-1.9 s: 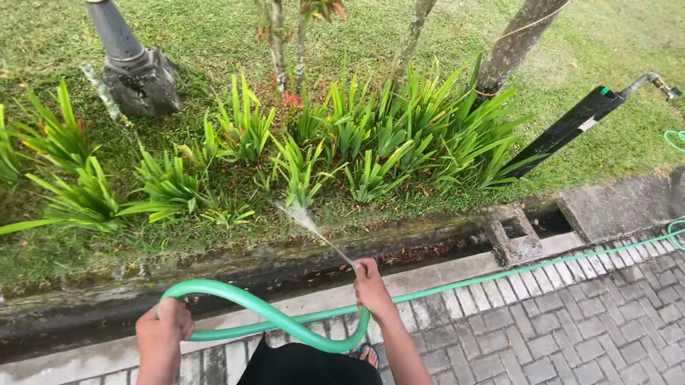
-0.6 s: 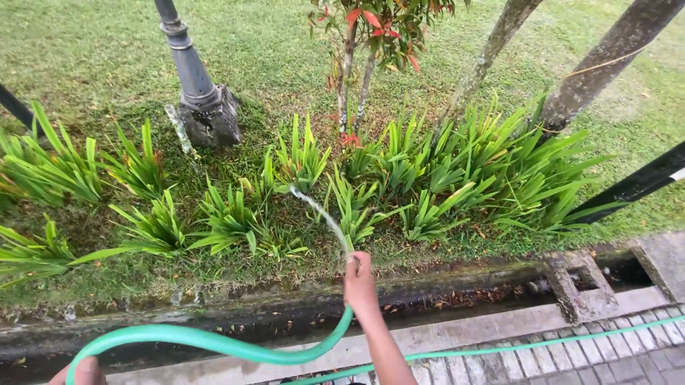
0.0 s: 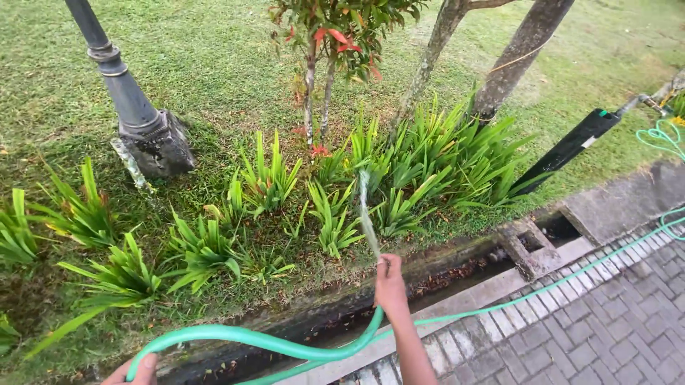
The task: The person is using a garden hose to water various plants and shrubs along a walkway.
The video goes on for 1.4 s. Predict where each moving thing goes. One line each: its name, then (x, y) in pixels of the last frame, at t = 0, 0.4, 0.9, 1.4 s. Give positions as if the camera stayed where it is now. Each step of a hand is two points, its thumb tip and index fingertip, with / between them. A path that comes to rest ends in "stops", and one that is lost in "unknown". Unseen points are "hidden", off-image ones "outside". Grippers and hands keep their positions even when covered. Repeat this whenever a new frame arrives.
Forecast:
green garden hose: (265, 342) outside outside outside
left hand: (154, 355)/(153, 347) (101, 372)/(117, 368) (121, 359)/(126, 373) outside
right hand: (383, 261)/(385, 257) (301, 314)/(301, 313) (360, 344)/(363, 342) (373, 321)/(372, 322)

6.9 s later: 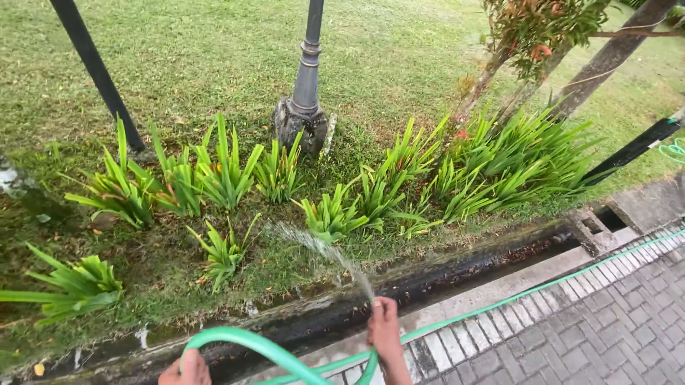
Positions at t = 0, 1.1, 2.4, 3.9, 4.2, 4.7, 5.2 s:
green garden hose: (285, 359) (367, 334) outside (156, 364) (154, 383) (152, 375) (124, 383)
left hand: (194, 355)/(202, 372) (284, 342)/(279, 344) unknown
right hand: (376, 302)/(375, 301) (457, 291)/(457, 292) (275, 287)/(273, 289) (275, 274)/(278, 272) (258, 278)/(259, 278) (276, 274)/(278, 271) (233, 289)/(235, 290)

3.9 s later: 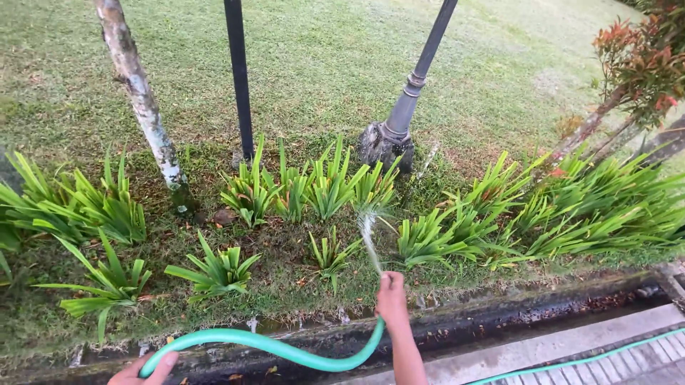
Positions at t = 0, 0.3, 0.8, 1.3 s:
green garden hose: (274, 346) (274, 365) (283, 356) (250, 360)
left hand: (171, 355)/(162, 349) (168, 369)/(160, 363) unknown
right hand: (384, 278)/(384, 276) (370, 279)/(368, 280) (389, 277)/(388, 275) (352, 287)/(350, 288)

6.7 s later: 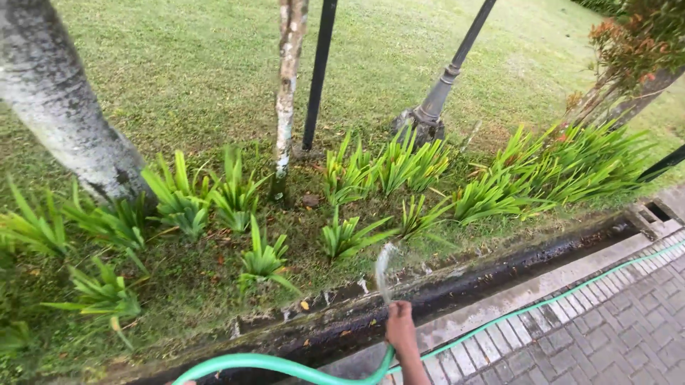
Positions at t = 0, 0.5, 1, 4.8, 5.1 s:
green garden hose: (289, 368) outside outside outside outside
right hand: (394, 307)/(395, 308) (313, 327)/(314, 328) (356, 325)/(356, 324) (338, 285)/(339, 284) (305, 305)/(306, 305)

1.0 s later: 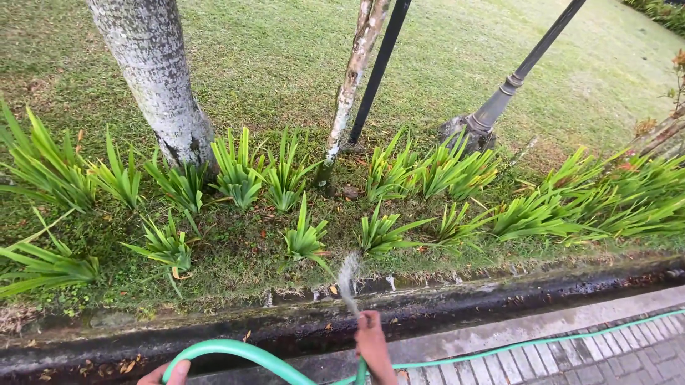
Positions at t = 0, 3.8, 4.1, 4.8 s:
green garden hose: (274, 365) (231, 360) (204, 357) (182, 361)
right hand: (363, 316)/(363, 315) (351, 274)/(352, 273) (317, 288)/(317, 288) (304, 312)/(312, 310)

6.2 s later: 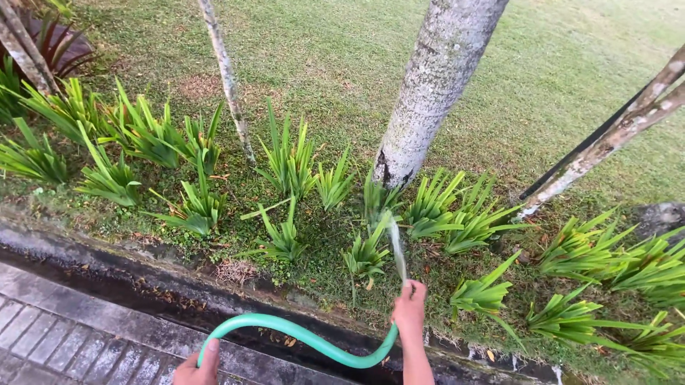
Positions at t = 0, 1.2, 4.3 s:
green garden hose: (310, 339) (327, 340) (255, 360)
left hand: (214, 343)/(220, 350) (230, 338)/(234, 341) (166, 323)/(154, 308)
right hand: (408, 286)/(409, 284) (426, 275)/(425, 275) (410, 356)/(415, 359)

